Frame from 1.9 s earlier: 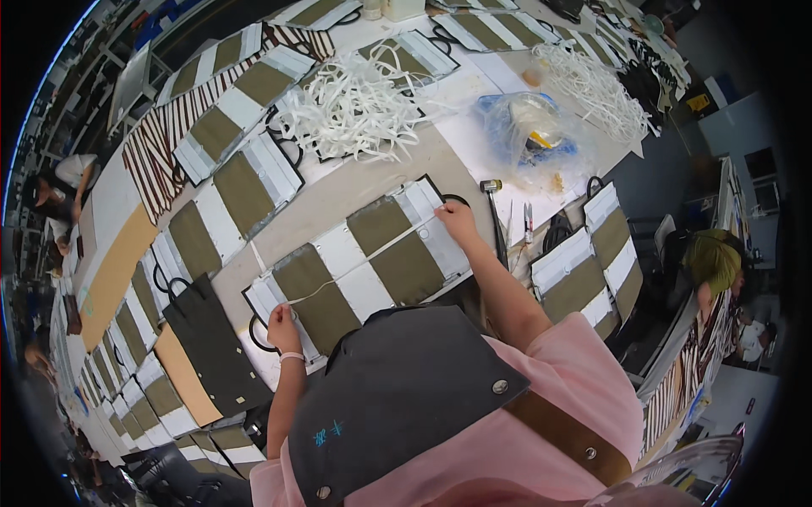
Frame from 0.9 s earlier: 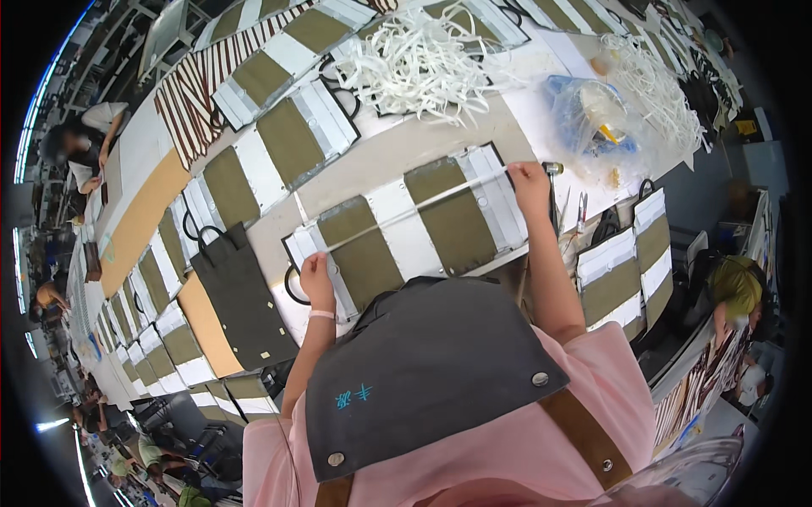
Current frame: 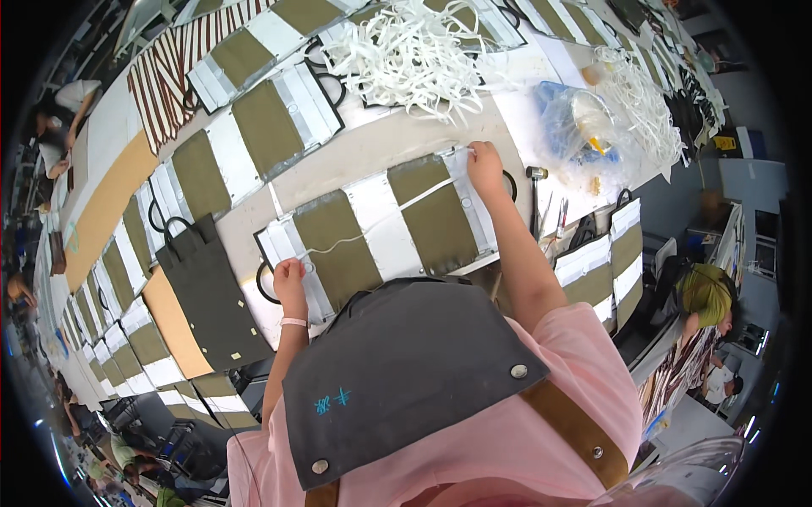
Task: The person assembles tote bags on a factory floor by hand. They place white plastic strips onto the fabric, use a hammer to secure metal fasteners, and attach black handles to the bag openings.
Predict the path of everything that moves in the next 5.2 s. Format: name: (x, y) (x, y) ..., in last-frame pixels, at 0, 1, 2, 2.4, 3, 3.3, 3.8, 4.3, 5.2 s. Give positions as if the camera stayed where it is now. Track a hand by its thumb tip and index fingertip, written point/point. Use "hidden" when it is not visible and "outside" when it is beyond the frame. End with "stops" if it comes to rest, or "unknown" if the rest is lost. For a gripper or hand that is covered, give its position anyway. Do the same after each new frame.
white plastic strip: (386, 217) (388, 203) (380, 207) (387, 214) (391, 226) (373, 220) (358, 212) (354, 201) (346, 189)
left hand: (292, 260)/(295, 261) (290, 256)/(292, 257) (315, 253)/(318, 249) (302, 230)/(305, 230) (313, 242)/(315, 243) (298, 246)/(301, 247) (272, 242)/(267, 236) (270, 230)/(270, 224) (290, 252)/(285, 234)
right hand: (468, 154)/(470, 149) (472, 150)/(471, 142) (365, 217)/(367, 212) (319, 221)/(328, 219) (454, 190)/(456, 182) (316, 236)/(314, 229) (302, 226)/(307, 226) (294, 223)/(300, 223) (292, 220)/(299, 220)

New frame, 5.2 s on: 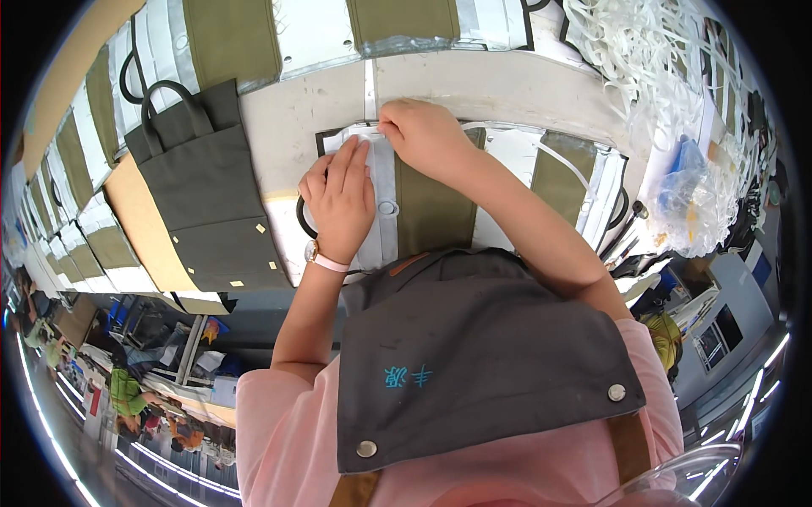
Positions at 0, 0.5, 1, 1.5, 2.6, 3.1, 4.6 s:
white plastic strip: (488, 127) (489, 129) (490, 126) (493, 134) (492, 145) (493, 142) (497, 134)
left hand: (361, 170)/(365, 144) (365, 172)/(363, 142) (364, 169)/(365, 139) (368, 169)/(362, 135) (377, 171)/(367, 133) (405, 171)/(383, 129) (405, 169)/(388, 125)
right hand: (383, 127)/(391, 129) (387, 129)/(395, 130) (385, 127)/(392, 129) (390, 130)/(398, 127) (419, 127)/(434, 133) (418, 127)/(429, 128) (465, 125)/(479, 133)

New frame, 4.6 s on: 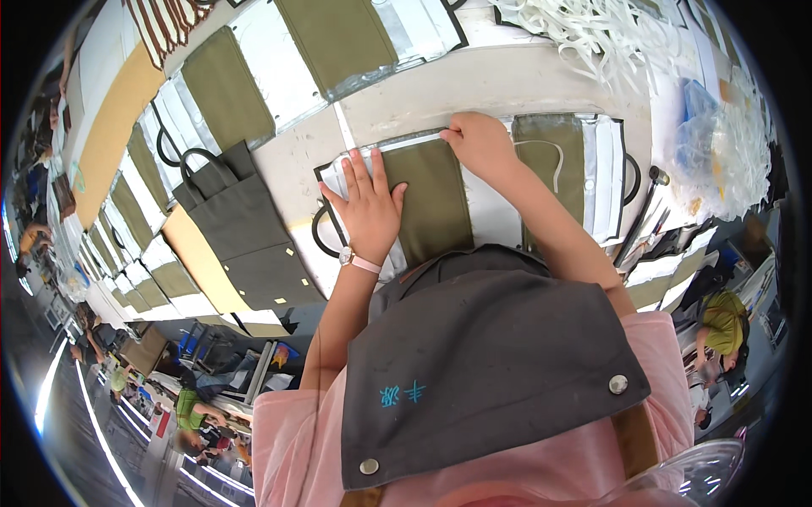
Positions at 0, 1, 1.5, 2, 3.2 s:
left hand: (401, 185)/(373, 150) (400, 185)/(374, 149) (400, 183)/(381, 147) (432, 175)/(402, 138) (434, 169)/(405, 134)
right hand: (443, 133)/(459, 137) (426, 134)/(435, 138) (425, 134)/(435, 136) (435, 134)/(448, 135) (465, 122)/(471, 122)

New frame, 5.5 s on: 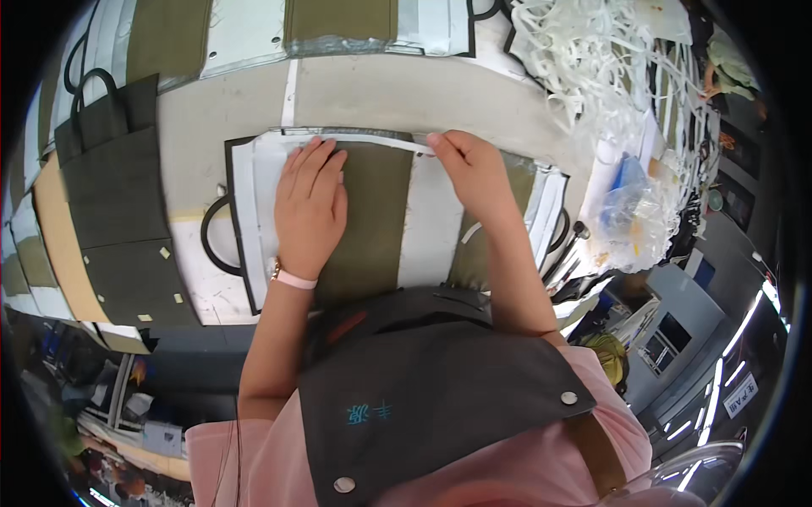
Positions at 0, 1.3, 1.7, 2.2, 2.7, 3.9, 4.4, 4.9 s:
white plastic strip: (435, 152) (434, 155) (436, 160) (441, 152) (439, 146) (430, 131) (432, 137) (433, 142)
left hand: (334, 175)/(341, 152) (352, 179)/(358, 142) (381, 193)/(375, 145) (378, 193)/(371, 145) (412, 185)/(406, 136) (397, 170)/(408, 130) (446, 185)/(459, 141) (450, 195)/(464, 150)
right hand: (426, 139)/(436, 153) (400, 144)/(409, 153) (416, 152)/(427, 156) (428, 146)/(436, 154) (455, 151)/(460, 158) (469, 140)/(482, 140) (500, 146)/(501, 147) (500, 155)/(506, 160)

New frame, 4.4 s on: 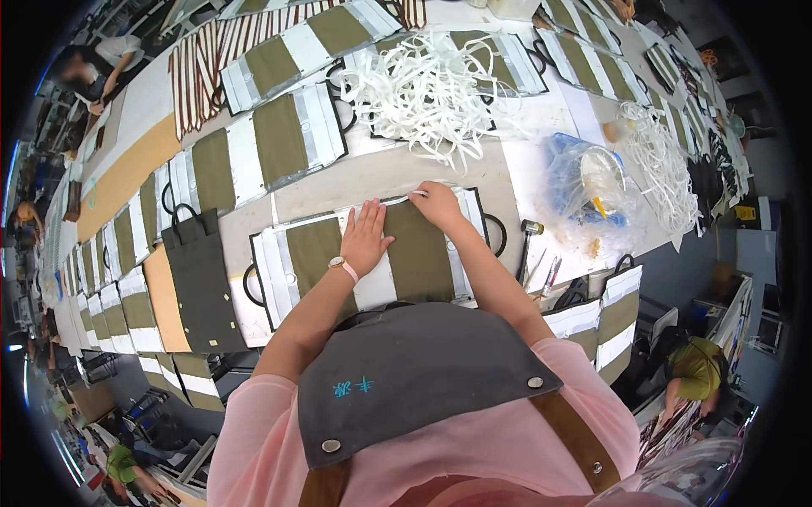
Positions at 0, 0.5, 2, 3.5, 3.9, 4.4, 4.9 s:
left hand: (390, 239)/(381, 206) (392, 244)/(385, 210) (404, 228)/(410, 203) (409, 222)/(438, 199) (411, 220)/(441, 198) (412, 222)/(437, 198) (410, 224)/(426, 201)
right hand: (410, 196)/(420, 197) (422, 202)/(431, 204) (452, 198)/(456, 197) (454, 197)/(459, 198) (453, 197)/(459, 199) (451, 220)/(450, 202) (447, 219)/(446, 198)

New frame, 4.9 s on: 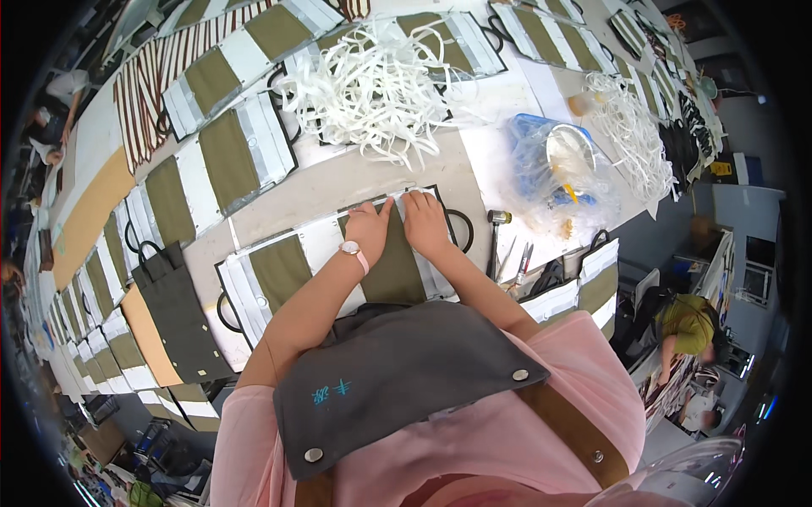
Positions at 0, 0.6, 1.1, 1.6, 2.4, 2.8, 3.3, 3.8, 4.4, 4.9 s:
left hand: (372, 225)/(386, 198) (285, 317)/(271, 299) (286, 318)/(269, 304) (287, 316)/(269, 297) (280, 271)/(260, 249) (278, 271)/(260, 250) (262, 277)/(251, 256) (257, 276)/(245, 257) (253, 275)/(241, 259) (234, 273)/(234, 256)
right hand: (409, 215)/(406, 194) (426, 225)/(440, 200) (453, 221)/(458, 206) (423, 232)/(442, 208) (340, 241)/(337, 218) (301, 255)/(293, 236) (280, 254)/(276, 248) (258, 249)/(255, 242) (256, 255)/(249, 254) (258, 258)/(250, 257)

